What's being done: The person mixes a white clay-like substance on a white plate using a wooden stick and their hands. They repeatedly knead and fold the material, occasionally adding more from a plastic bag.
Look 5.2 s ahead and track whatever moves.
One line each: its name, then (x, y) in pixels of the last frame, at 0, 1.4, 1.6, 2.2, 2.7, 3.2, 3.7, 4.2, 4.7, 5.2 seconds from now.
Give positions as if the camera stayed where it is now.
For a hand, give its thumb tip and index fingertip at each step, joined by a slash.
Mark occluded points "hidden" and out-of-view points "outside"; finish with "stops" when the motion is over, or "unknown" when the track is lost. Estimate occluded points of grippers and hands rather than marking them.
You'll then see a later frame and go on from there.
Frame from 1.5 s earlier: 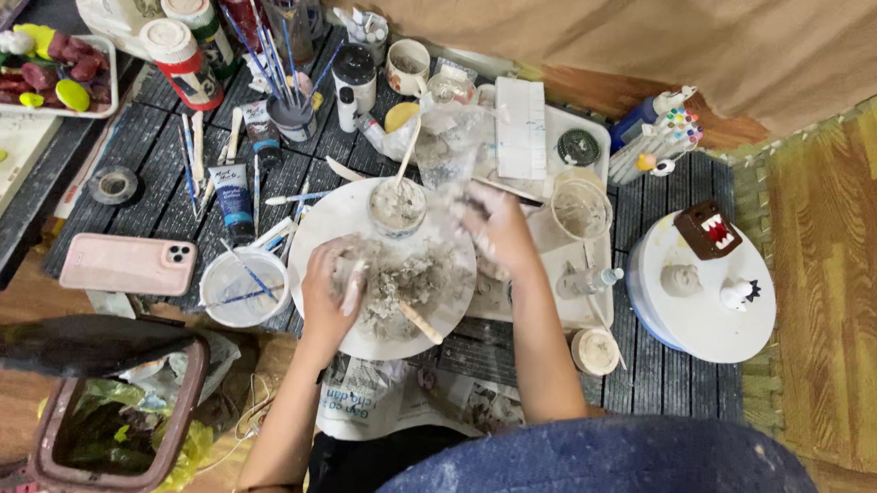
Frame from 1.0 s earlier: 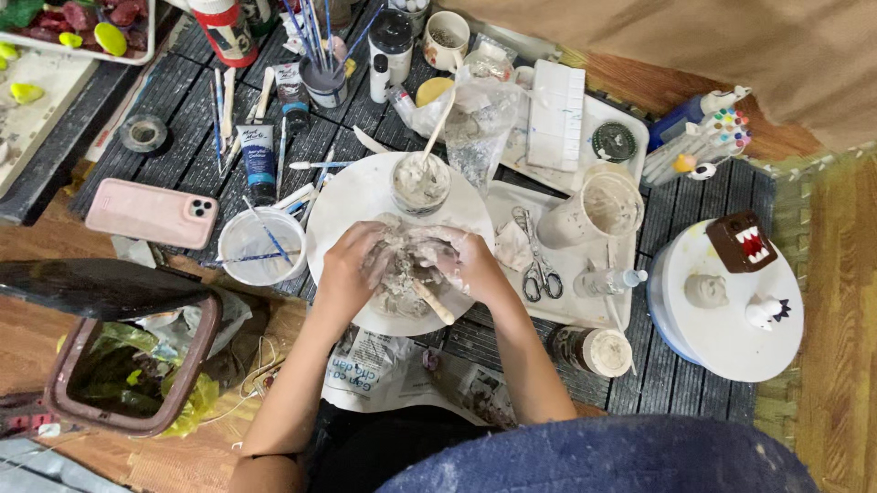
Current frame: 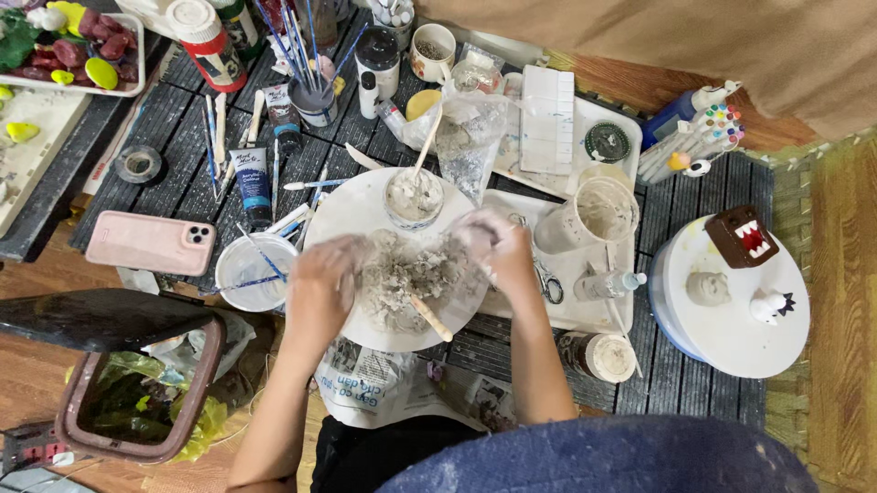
clear plastic bag of clay: (463, 140) (492, 104) (484, 104) (491, 112) (509, 117) (499, 14) (440, 143) (434, 143) (439, 143) (423, 152)
left hand: (353, 269)/(364, 243) (438, 142)/(433, 121) (431, 142)/(431, 118) (432, 123)/(425, 89) (477, 126)/(462, 100) outside (394, 152)/(366, 121) (395, 151)/(366, 123) (398, 137)/(366, 122) (370, 124)/(361, 135)
right hand: (469, 234)/(462, 221) (476, 127)/(476, 119) (474, 128)/(469, 112) (483, 144)/(477, 123) (483, 146)/(484, 120) (481, 57)/(469, 17) (427, 216)/(416, 210) (436, 217)/(430, 202) (410, 204)/(409, 194) (437, 252)/(421, 253)

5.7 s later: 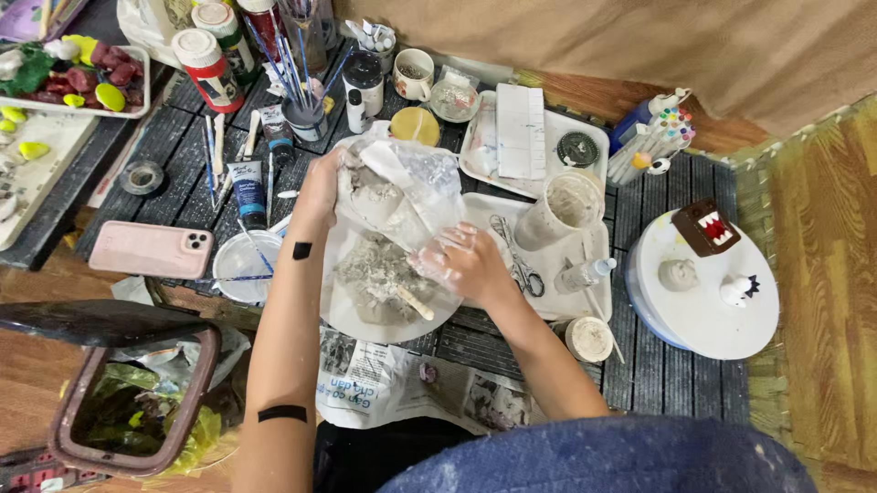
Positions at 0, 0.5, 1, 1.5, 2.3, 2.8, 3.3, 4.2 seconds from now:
clear plastic bag of clay: (397, 192) (398, 196) (400, 213) (401, 203) (396, 197) (400, 196) (408, 192) (383, 170)
small lump of gray clay: hidden hidden hidden hidden hidden hidden (422, 220) (458, 214)
left hand: (345, 155)/(364, 158) (360, 163)/(349, 128) (373, 221)/(333, 160) (372, 201)/(335, 158) (373, 180)/(338, 131) (379, 172)/(343, 124) (390, 167)/(364, 126) (340, 143)/(330, 126)
right hand: (421, 260)/(426, 256) (434, 251)/(433, 237) (405, 251)/(411, 213) (394, 244)/(407, 212) (377, 262)/(388, 208) (381, 246)/(397, 206) (405, 233)/(414, 208) (442, 217)/(452, 192)

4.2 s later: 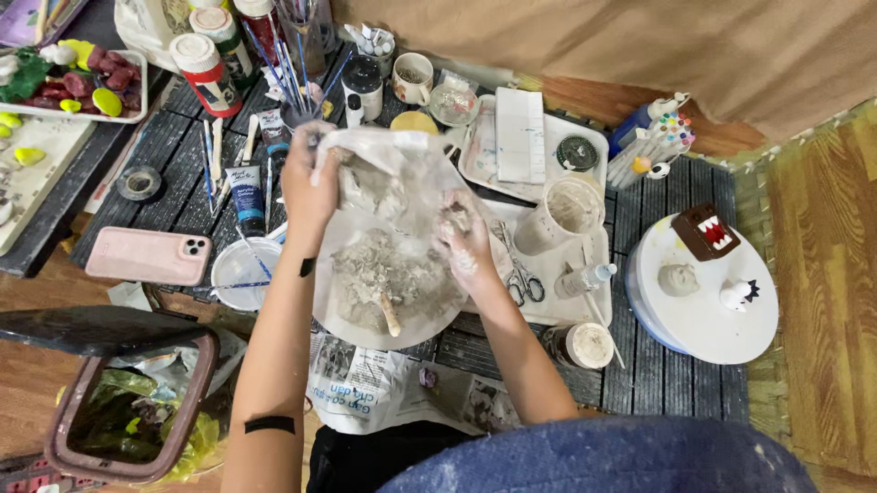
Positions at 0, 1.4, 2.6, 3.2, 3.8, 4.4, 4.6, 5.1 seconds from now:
clear plastic bag of clay: (381, 175) (396, 152) (382, 157) stops
small lump of gray clay: (456, 219) (438, 255) (382, 271) hidden hidden hidden hidden hidden
left hand: (337, 149)/(326, 131) (362, 153)/(341, 142) (372, 294)/(366, 270) (383, 285)/(379, 276) (378, 291)/(376, 276) (382, 296)/(373, 272) (394, 306)/(383, 274) (390, 302)/(383, 303)
right hand: (440, 222)/(450, 196) (429, 262)/(426, 247) (392, 283)/(389, 255) (397, 294)/(387, 269) (410, 265)/(383, 274) (400, 296)/(392, 257) (395, 310)/(392, 262) (389, 320)/(385, 275)

